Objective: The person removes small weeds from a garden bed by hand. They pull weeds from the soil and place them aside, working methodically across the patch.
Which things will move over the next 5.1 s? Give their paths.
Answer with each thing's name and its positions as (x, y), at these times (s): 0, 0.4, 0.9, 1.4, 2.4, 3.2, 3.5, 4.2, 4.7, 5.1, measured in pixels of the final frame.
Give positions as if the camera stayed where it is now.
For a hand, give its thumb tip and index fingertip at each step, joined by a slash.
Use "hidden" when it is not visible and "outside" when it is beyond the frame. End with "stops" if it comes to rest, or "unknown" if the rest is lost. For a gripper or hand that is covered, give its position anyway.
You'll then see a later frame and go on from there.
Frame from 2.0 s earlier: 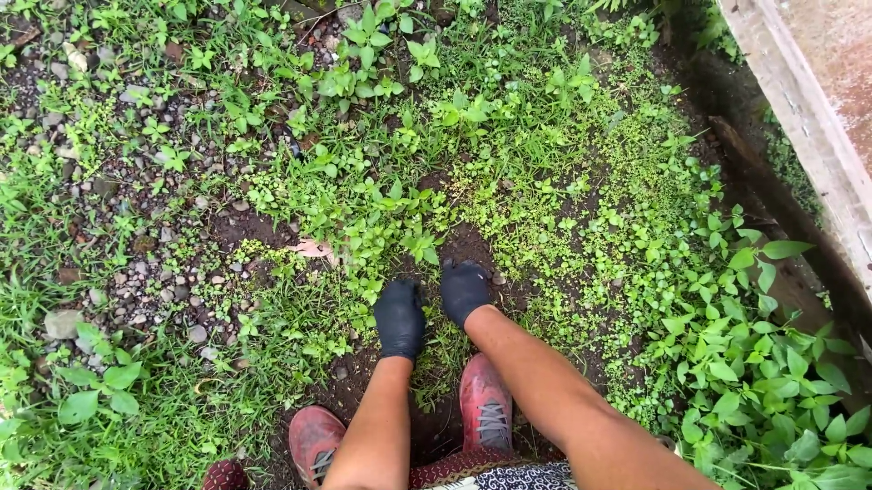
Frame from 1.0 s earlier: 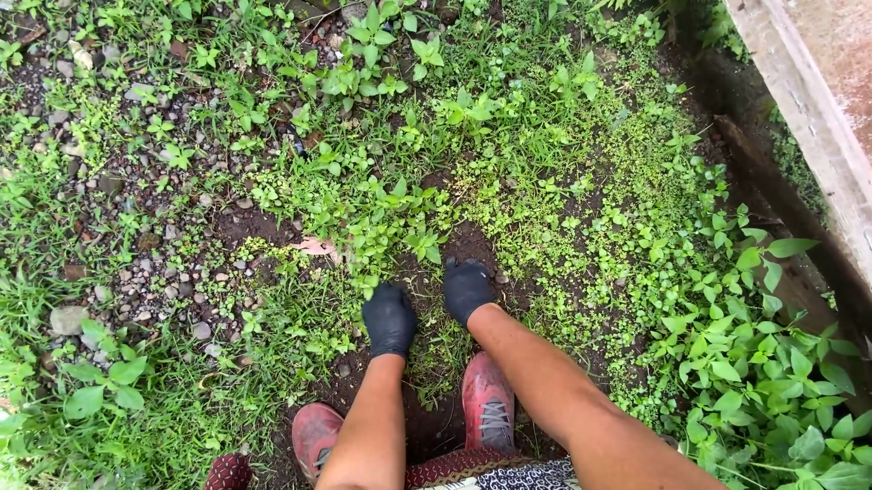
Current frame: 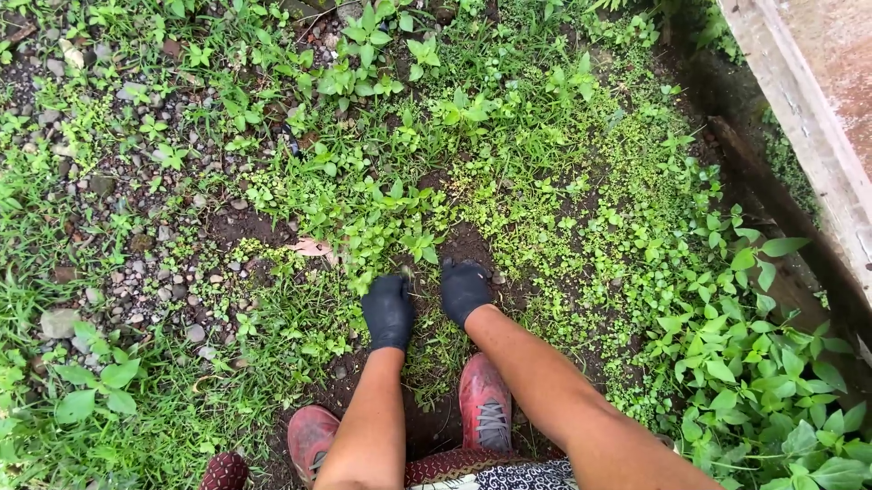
left hand: (408, 285)/(407, 288) (383, 274)/(386, 282) (394, 280)/(389, 272) (397, 283)/(400, 285) (410, 290)/(410, 282) (388, 299)/(391, 306) (394, 291)/(380, 288) (388, 295)/(393, 292) (384, 296)/(390, 298) (384, 294)/(386, 298)

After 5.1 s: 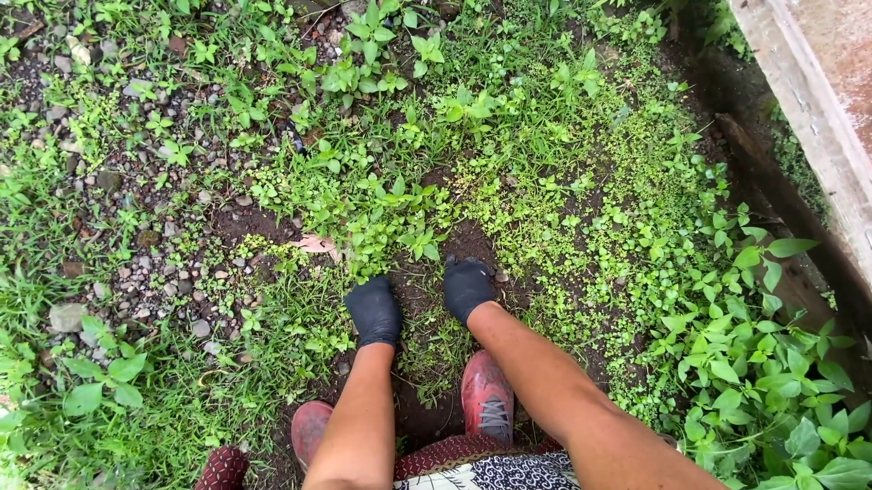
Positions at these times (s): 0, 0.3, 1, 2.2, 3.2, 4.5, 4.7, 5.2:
small pile of pulled grass and weeds: (435, 348) (435, 348) (447, 347) (494, 327) stops
left hand: (386, 292)/(388, 295) (395, 298)/(389, 292) (439, 315)/(432, 278) (430, 317)/(440, 293) (434, 312)/(443, 293) (436, 293)/(442, 274) (437, 293)/(451, 273) (436, 296)/(450, 278)
right hand: (457, 293)/(453, 261) (457, 293)/(454, 265) (458, 293)/(453, 264) (509, 277)/(514, 259) (533, 285)/(531, 273) (499, 255)/(494, 245) (491, 267)/(490, 263) (474, 280)/(467, 267)

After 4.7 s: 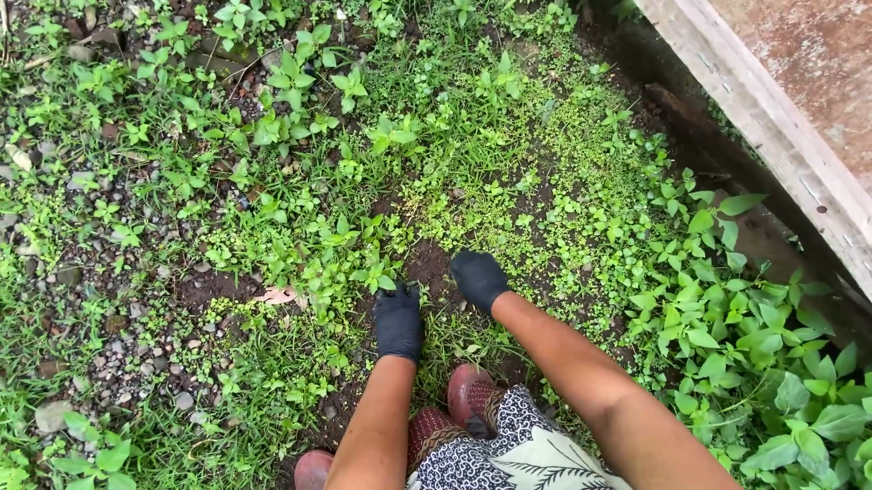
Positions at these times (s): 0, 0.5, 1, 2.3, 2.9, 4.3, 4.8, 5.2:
left hand: (402, 318)/(414, 295) (405, 319)/(416, 299) (407, 318)/(414, 295) (440, 319)/(459, 288) (441, 313)/(456, 293) (449, 290)/(456, 260) stops
right hand: (457, 279)/(456, 274) (439, 297)/(431, 284) (458, 288)/(459, 283) (486, 284)/(484, 267) (487, 288)/(490, 286) (483, 272)/(480, 259) (474, 273)/(470, 257) (475, 268)/(474, 252)

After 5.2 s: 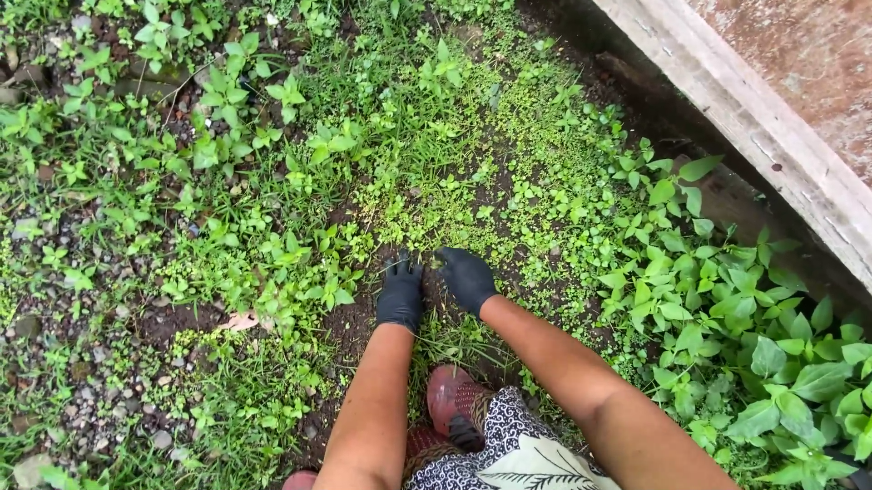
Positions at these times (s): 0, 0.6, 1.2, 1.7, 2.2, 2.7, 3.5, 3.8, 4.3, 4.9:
right hand: (439, 268)/(437, 251) (448, 271)/(449, 248) (442, 281)/(440, 266) (456, 264)/(448, 255) (435, 270)/(436, 264) (450, 274)/(442, 264) (458, 267)/(457, 263) (438, 278)/(437, 276) (440, 278)/(435, 275) (449, 269)/(449, 268)

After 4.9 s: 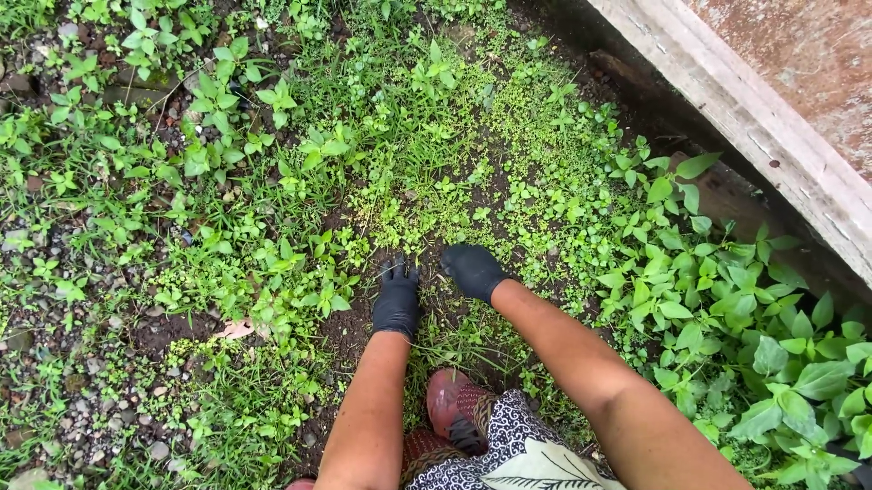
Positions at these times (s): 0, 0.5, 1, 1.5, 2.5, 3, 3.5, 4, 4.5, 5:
right hand: (447, 272)/(447, 270) (444, 277)/(435, 268) (449, 268)/(447, 268) (446, 285)/(443, 273) (450, 282)/(450, 275) (453, 265)/(450, 260) (463, 262)/(462, 257) (458, 265)/(460, 263) (449, 289)/(442, 279) (459, 261)/(458, 263)

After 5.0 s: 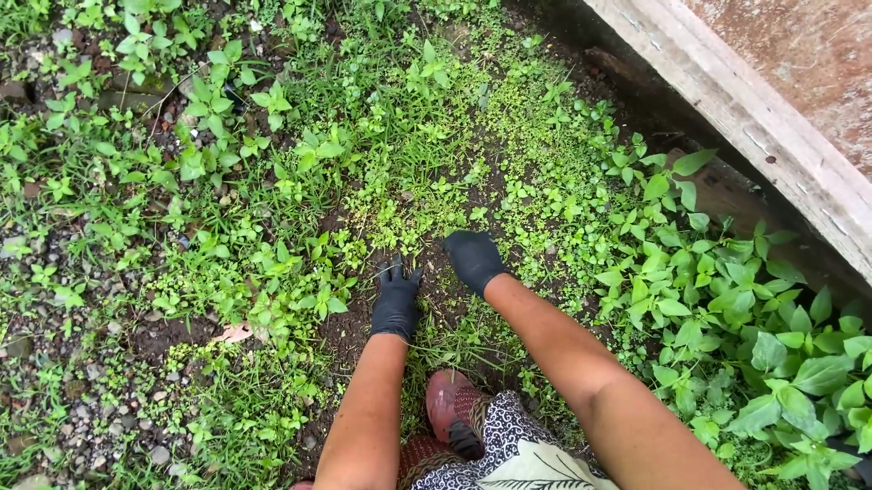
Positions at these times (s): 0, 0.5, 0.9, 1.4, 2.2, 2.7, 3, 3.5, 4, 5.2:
left hand: (418, 313)/(419, 269) (414, 313)/(419, 270) (416, 313)/(418, 269) (419, 312)/(422, 266) (421, 315)/(419, 271) (419, 315)/(418, 271) (420, 315)/(421, 273) (420, 310)/(426, 277) stops
right hand: (457, 261)/(455, 262) (455, 262)/(454, 260) (443, 274)/(442, 272) (431, 277)/(429, 274) (452, 272)/(449, 269) (456, 276)/(461, 273) (456, 288)/(462, 284) (458, 279)/(457, 260) (453, 280)/(452, 269) (451, 275)/(448, 260)

